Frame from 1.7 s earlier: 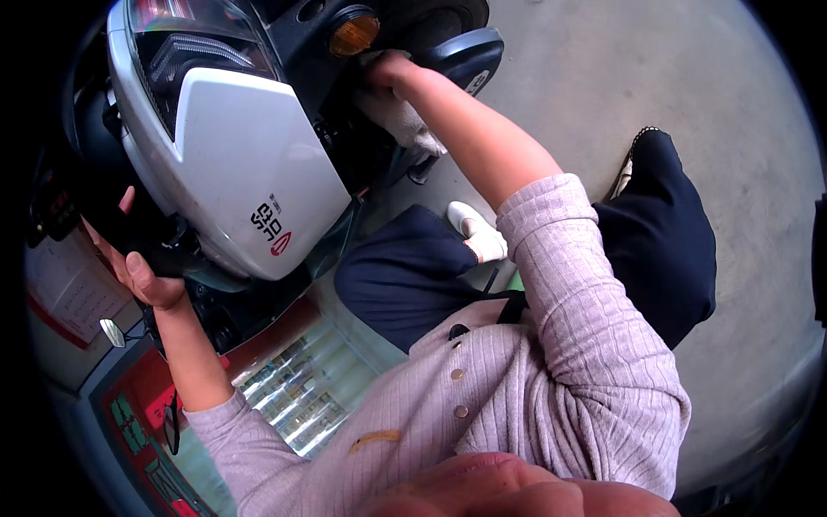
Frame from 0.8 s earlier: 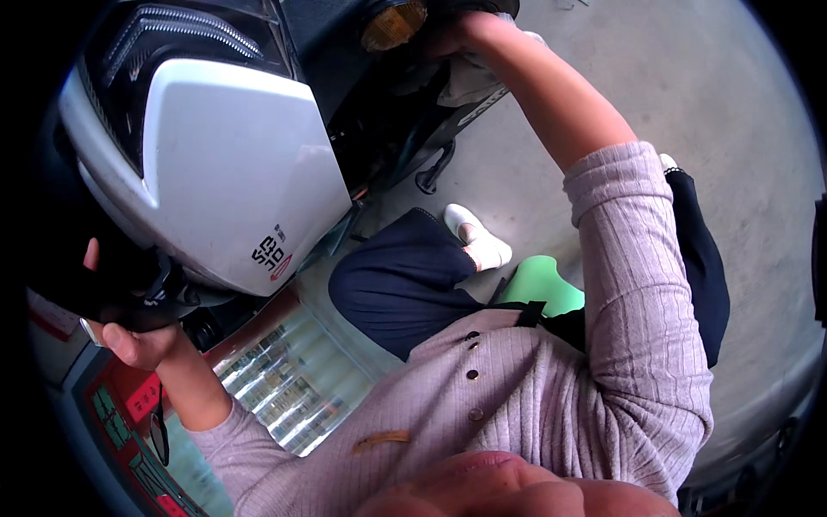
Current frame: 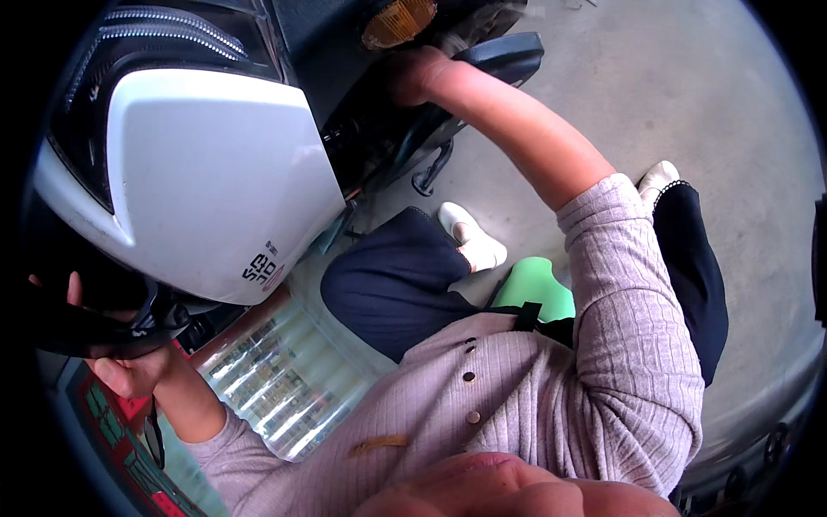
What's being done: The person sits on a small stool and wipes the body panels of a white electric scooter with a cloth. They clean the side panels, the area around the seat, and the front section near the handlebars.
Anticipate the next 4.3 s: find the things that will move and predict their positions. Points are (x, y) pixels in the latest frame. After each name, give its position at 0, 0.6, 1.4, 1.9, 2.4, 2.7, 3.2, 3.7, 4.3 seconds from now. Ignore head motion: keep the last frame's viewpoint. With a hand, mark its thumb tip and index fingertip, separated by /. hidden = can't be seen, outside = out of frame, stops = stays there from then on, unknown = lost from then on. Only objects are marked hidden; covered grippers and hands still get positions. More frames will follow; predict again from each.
light grey cleaning cloth: (501, 34) (521, 5) (495, 43) (504, 27) (526, 23) (530, 20) (524, 19) outside (414, 48)
left hand: (98, 351)/(63, 280) (90, 346)/(57, 274) (102, 396)/(65, 329) (106, 399)/(65, 325) (104, 390)/(72, 337) (100, 389)/(75, 345) (96, 342)/(69, 261) (103, 336)/(60, 258) (91, 300)/(63, 236)
right hand: (396, 92)/(386, 78) (488, 37)/(484, 26) (498, 40)/(488, 46) (524, 16)/(501, 21) (539, 10)/outside (530, 13)/(530, 5) (456, 36)/(438, 22) outside (424, 56)/(415, 39)

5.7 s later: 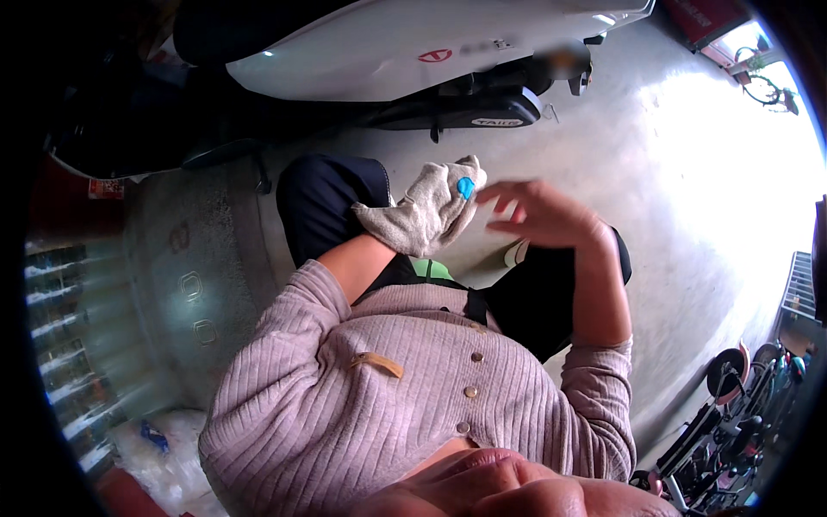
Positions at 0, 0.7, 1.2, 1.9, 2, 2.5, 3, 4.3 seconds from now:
light grey cleaning cloth: (429, 209) (481, 108) (455, 114) (466, 121) (485, 163) (436, 106) (453, 102) (450, 101)
left hand: (466, 208)/(470, 195) (461, 75)/(453, 69) (450, 81)/(448, 70) (477, 130)/(467, 119) (498, 158)/(499, 143) (448, 97)/(441, 86) (450, 66)/(429, 56) (440, 68)/(447, 69)
right hand: (493, 227)/(478, 203) (528, 166)/(526, 152) (525, 181)/(524, 166) (522, 148)/(520, 135) (527, 145)/(524, 132) (556, 148)/(553, 134) (562, 165)/(560, 152) (550, 170)/(550, 158)

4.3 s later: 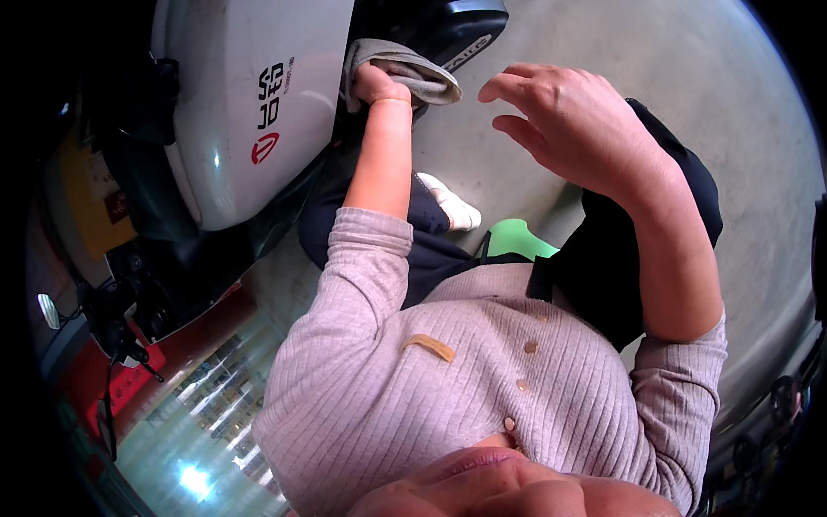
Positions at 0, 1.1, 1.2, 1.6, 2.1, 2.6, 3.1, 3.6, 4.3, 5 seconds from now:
light grey cleaning cloth: (401, 69) (396, 78) (397, 79) (392, 87) (398, 73) (413, 71) (507, 176) (366, 121) (386, 80) (383, 73)
left hand: (359, 52)/(369, 44) (348, 65)/(358, 51) (346, 67)/(359, 50) (344, 72)/(348, 59) (343, 49)/(349, 41) (385, 62)/(395, 59) (482, 143)/(497, 138) (377, 109)/(373, 105) (382, 82)/(374, 90) (383, 69)/(373, 76)
right hand: (511, 118)/(502, 98) (503, 110)/(494, 88) (501, 108)/(491, 86) (496, 101)/(485, 79) (511, 109)/(501, 88) (508, 78)/(501, 60) (530, 65)/(525, 43) (517, 97)/(508, 73) (522, 113)/(510, 86) (540, 122)/(528, 91)

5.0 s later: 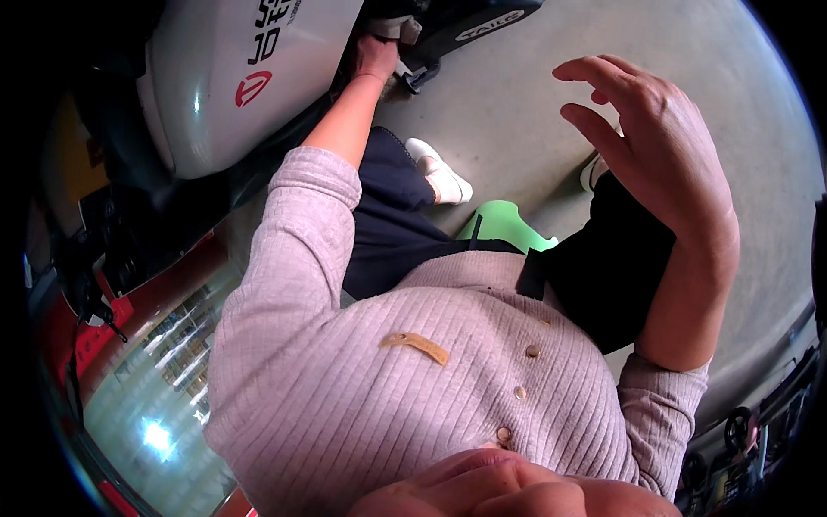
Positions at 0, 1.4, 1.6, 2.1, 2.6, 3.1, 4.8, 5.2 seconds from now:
light grey cleaning cloth: (395, 28) (407, 73) (410, 60) (404, 62) (405, 77) (447, 173) (481, 205) (415, 174)
left hand: (396, 24)/(383, 31) (362, 48)/(370, 43) (385, 33)/(386, 36) (383, 37)/(378, 35) (388, 81)/(388, 73) (428, 158)/(437, 137) (430, 154)/(445, 158) (446, 152)/(443, 137)
right hand: (577, 110)/(569, 74) (545, 89)/(538, 62) (556, 99)/(551, 73) (552, 117)/(546, 84) (546, 91)/(539, 62) (536, 93)/(532, 66) (462, 166)/(481, 153) (448, 252)/(427, 226)

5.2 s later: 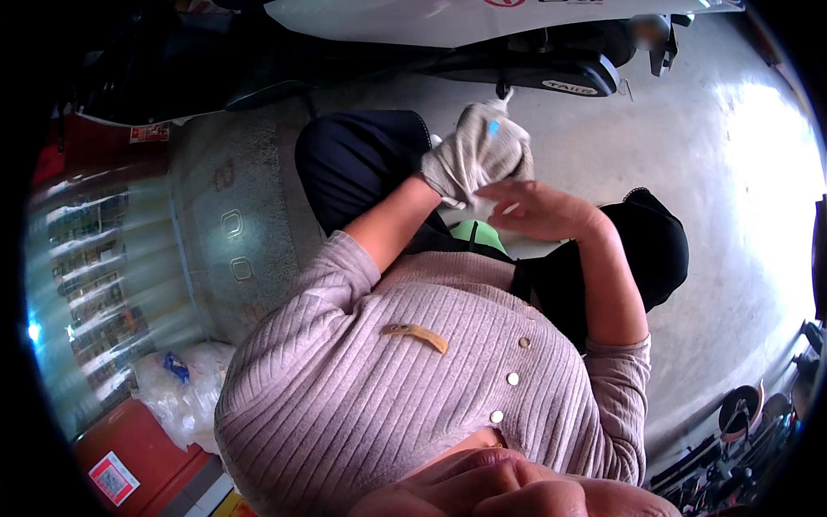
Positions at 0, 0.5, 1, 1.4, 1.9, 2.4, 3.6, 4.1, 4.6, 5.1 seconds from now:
light grey cleaning cloth: (478, 153) (412, 85) (395, 84) (402, 82) (368, 80) (360, 79) (338, 68) (450, 80) (456, 130) (551, 162)
left hand: (515, 149)/(519, 138) (442, 88)/(432, 83) (399, 68)/(381, 62) (432, 69)/(410, 66) (378, 58)/(364, 47) (386, 67)/(376, 58) (337, 40)/(325, 31) (484, 84)/(459, 78) (477, 128)/(471, 115) (506, 129)/(529, 111)
right hand: (495, 221)/(478, 195) (514, 204)/(504, 179) (510, 187)/(502, 165) (506, 189)/(499, 167) (516, 185)/(509, 164) (516, 190)/(507, 169) (514, 184)/(508, 161) (513, 177)/(509, 154) (528, 163)/(529, 151) (529, 133)/(535, 120)

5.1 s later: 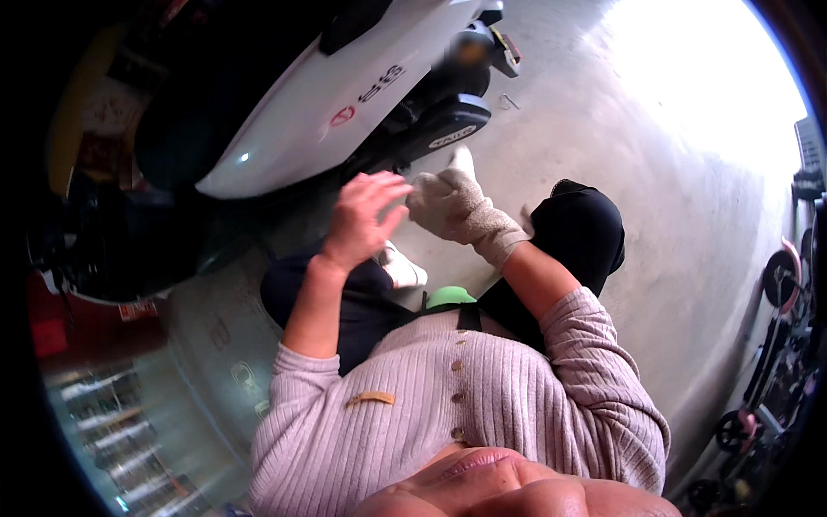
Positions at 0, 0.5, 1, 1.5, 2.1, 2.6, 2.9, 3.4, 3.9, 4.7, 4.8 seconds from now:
light grey cleaning cloth: (461, 209) (516, 78) (476, 71) (486, 81) (493, 74) (499, 76) (503, 61) (502, 63) (491, 92) (487, 70) (489, 77)
left hand: (399, 209)/(407, 186) (251, 41)/(242, 12) (240, 52)/(235, 23) (253, 42)/(245, 14) unknown
right hand: (431, 198)/(432, 184) (527, 42)/(536, 44) (493, 48)/(495, 38) (469, 62)/(465, 51) (500, 47)/(501, 42) (479, 46)/(488, 33) (464, 22)/(476, 4) (451, 20)/(455, 7) (437, 32)/(435, 25) (505, 45)/(505, 43) (498, 50)/(499, 48)

